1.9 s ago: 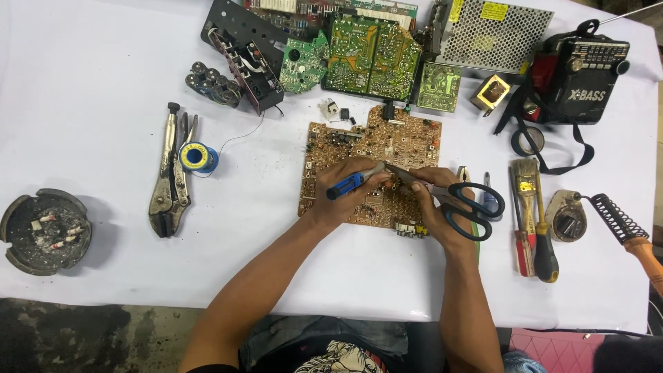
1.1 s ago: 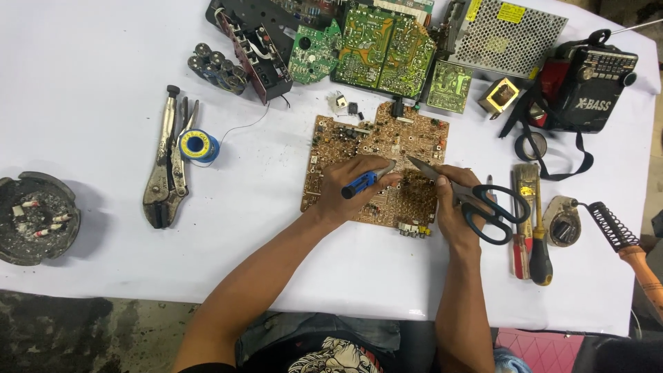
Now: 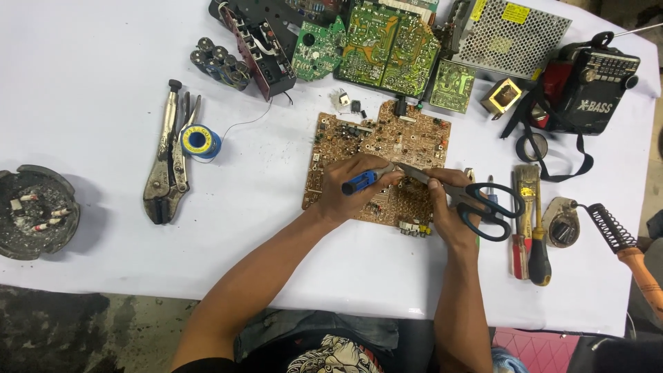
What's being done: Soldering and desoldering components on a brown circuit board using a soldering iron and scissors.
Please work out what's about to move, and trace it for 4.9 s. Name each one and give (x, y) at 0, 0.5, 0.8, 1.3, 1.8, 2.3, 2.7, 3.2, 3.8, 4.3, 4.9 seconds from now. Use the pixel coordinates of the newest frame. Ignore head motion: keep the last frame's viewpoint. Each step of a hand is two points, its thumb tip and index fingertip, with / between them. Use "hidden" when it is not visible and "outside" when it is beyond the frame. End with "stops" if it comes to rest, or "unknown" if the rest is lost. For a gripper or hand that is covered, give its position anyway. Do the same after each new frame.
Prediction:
blue-handled metal-tipped tool: (367, 179) (366, 174) (365, 176) (368, 176) (369, 174) (379, 174) stops
left hand: (400, 174)/(388, 165) (398, 172)/(385, 164) (399, 172)/(385, 165) (399, 175)/(386, 167) (399, 170)/(388, 161) (408, 174)/(403, 159) (405, 172)/(398, 157) (405, 173)/(396, 160) stops
right hand: (432, 176)/(428, 174) (436, 176)/(432, 175) (437, 176)/(433, 174) (437, 175)/(433, 173) (438, 174)/(434, 171) (446, 173)/(440, 169) (443, 173)/(439, 171) (442, 172)/(438, 169) (445, 172)/(440, 166) stops

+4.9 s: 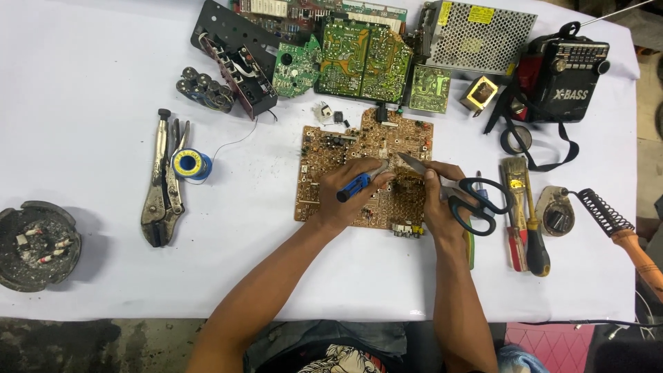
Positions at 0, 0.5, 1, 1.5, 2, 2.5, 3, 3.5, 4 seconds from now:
black-handled scissors: (453, 189) (449, 185) (446, 186) (440, 183) (441, 183) (441, 183) (446, 181) (445, 186) (444, 190)
left hand: (393, 179)/(382, 167) (391, 179)/(382, 167) (387, 176)/(381, 166) (387, 174)/(380, 162) (388, 175)/(380, 163) (388, 177)/(381, 163) (390, 174)/(380, 163) (385, 171)/(376, 161) (382, 167)/(372, 158)

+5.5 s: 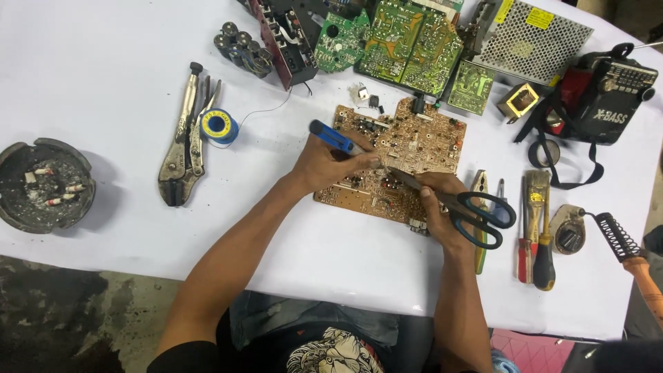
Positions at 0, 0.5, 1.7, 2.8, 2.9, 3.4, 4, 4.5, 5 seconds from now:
black-handled scissors: (449, 201) (456, 197) (453, 204) (467, 191) (462, 191) (457, 192) (450, 191) (436, 189) (430, 174)
blue-handled metal-tipped tool: (338, 142) (337, 143) (346, 153) (345, 154) (345, 151) (345, 153) (347, 157) (347, 160) (343, 161)
right hand: (425, 185)/(418, 180) (431, 181)/(425, 177) (425, 187)/(419, 187) (444, 174)/(439, 171) (437, 174)/(432, 172) (430, 174)/(425, 173) (422, 174)/(418, 172) (411, 171)/(410, 167) (410, 157)/(405, 150)

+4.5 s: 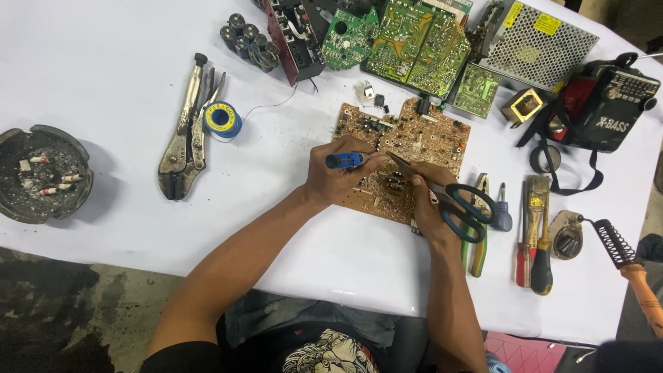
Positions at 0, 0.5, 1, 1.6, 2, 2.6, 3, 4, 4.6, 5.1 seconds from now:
black-handled scissors: (439, 193) (435, 177) (441, 177) (442, 184) (453, 183) (451, 181) (458, 181) (455, 181) (438, 192) (435, 194)
blue-handled metal-tipped tool: (352, 160) (349, 161) (351, 160) (351, 158) (355, 159) (355, 157) (356, 158) (352, 157) (348, 146) (348, 151)
left hand: (386, 157)/(372, 154) (387, 158)/(374, 153) (389, 159)/(381, 145) (387, 156)/(379, 145) (390, 159)/(383, 148) (390, 158)/(386, 144) (390, 161)/(386, 144) (390, 158)/(383, 145) (382, 157)/(369, 150) (382, 158)/(366, 153)
right hand: (415, 174)/(414, 170) (415, 160)/(411, 152) (422, 157)/(415, 151) (424, 164)/(419, 158) (430, 166)/(426, 161) (431, 160)/(427, 154) (437, 160)/(431, 155) (437, 161)/(432, 156) (415, 173)/(411, 168) (412, 173)/(407, 169)

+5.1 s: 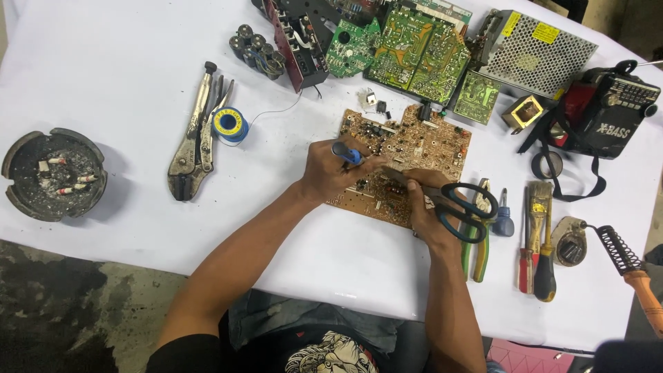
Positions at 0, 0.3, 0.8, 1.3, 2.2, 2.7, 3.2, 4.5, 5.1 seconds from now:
black-handled scissors: (435, 197) (435, 196) (435, 195) (438, 191) (438, 184) (437, 179) (438, 178) (441, 174) (439, 168)
blue-handled metal-tipped tool: (350, 154) (355, 161) (353, 161) (357, 164) (361, 166) (359, 166) (355, 167) (358, 152) (354, 157)
left hand: (384, 161)/(368, 156) (387, 163)/(369, 159) (386, 161)/(369, 160) (391, 165)/(375, 159) (394, 166)/(381, 159) (391, 167)/(381, 158) (391, 164)/(382, 153) (392, 154)/(389, 140) (389, 151)/(385, 142)
right hand: (413, 177)/(408, 173) (412, 178)/(407, 174) (412, 176)/(409, 173) (414, 173)/(411, 168) (416, 166)/(413, 161) (418, 161)/(416, 154) (420, 161)/(414, 154) (425, 158)/(422, 151) (421, 153)/(419, 144)

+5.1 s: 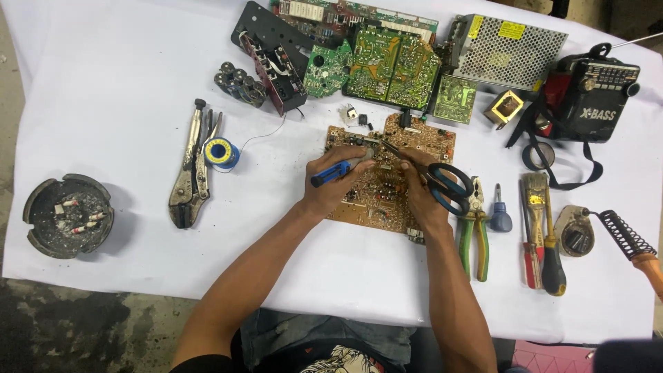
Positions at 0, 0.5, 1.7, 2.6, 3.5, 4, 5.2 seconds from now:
black-handled scissors: (423, 171) (424, 168) (423, 171) (443, 180) (447, 182) stops
blue-handled metal-tipped tool: (338, 170) (337, 167) (338, 167) (344, 171) (344, 172) (360, 181) (358, 178)
left hand: (371, 160)/(365, 152) (371, 160)/(366, 150) (371, 160)/(365, 150) (378, 168)/(372, 157) (380, 172)/(374, 162) (395, 182)/(390, 170) (389, 175)/(384, 162)
right hand: (403, 159)/(401, 151) (397, 164)/(397, 156) (399, 163)/(394, 156) (420, 169)/(418, 161) (426, 170)/(420, 165) (429, 168)/(423, 163) (424, 171)/(419, 165)

